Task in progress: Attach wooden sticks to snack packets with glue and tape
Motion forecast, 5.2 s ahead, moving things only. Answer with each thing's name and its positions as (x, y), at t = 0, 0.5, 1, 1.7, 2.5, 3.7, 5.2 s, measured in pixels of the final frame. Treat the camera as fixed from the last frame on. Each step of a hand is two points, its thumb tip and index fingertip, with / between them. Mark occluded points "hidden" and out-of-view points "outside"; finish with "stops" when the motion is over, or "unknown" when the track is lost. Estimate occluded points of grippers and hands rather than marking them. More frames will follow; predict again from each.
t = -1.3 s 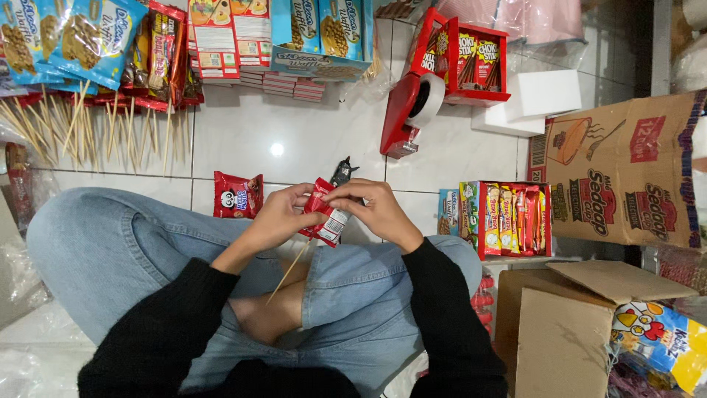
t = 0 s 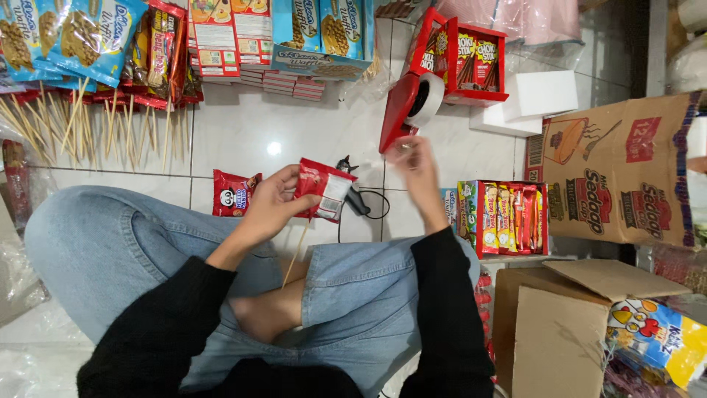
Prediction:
red Hello Panda snack packet with wooden stick: (324, 190) (320, 186) (320, 186) (313, 189) (310, 193) (313, 185) (247, 137)
piece of clear tape: hidden (411, 137) (406, 153) (390, 167) hidden hidden hidden
left hand: (320, 202)/(317, 171) (316, 198)/(312, 168) (316, 198)/(311, 166) (311, 192)/(308, 171) (308, 199)/(307, 188) (313, 196)/(307, 172) (255, 147)/(259, 141)
right hand: (385, 159)/(399, 140) (415, 138)/(414, 141) (409, 150)/(406, 159) (388, 168)/(390, 167) (304, 212)/(300, 209) (323, 191)/(340, 177) (304, 204)/(290, 200)

